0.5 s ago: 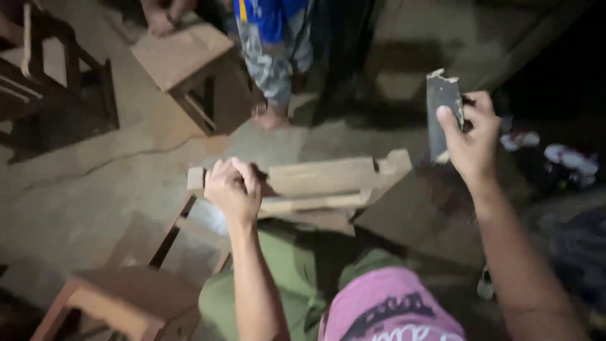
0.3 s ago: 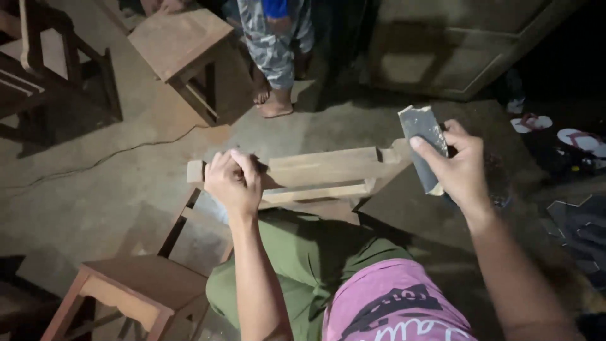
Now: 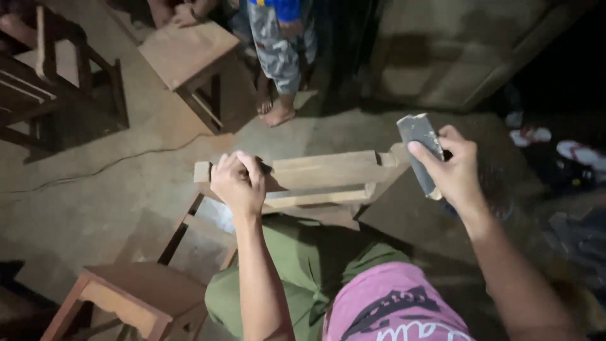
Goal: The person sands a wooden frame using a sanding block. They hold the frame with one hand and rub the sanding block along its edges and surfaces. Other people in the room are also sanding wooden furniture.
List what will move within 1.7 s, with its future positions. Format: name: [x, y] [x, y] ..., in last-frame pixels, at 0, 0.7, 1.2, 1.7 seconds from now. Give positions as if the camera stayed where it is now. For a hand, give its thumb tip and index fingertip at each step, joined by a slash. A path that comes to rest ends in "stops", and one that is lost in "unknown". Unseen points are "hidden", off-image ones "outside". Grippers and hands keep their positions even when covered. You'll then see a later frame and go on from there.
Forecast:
dark gray sanding block: [422, 154] [407, 124] [406, 133] [404, 126]
right hand: [407, 143]/[422, 155] [399, 121]/[413, 131] [396, 124]/[411, 134] [395, 121]/[410, 135]

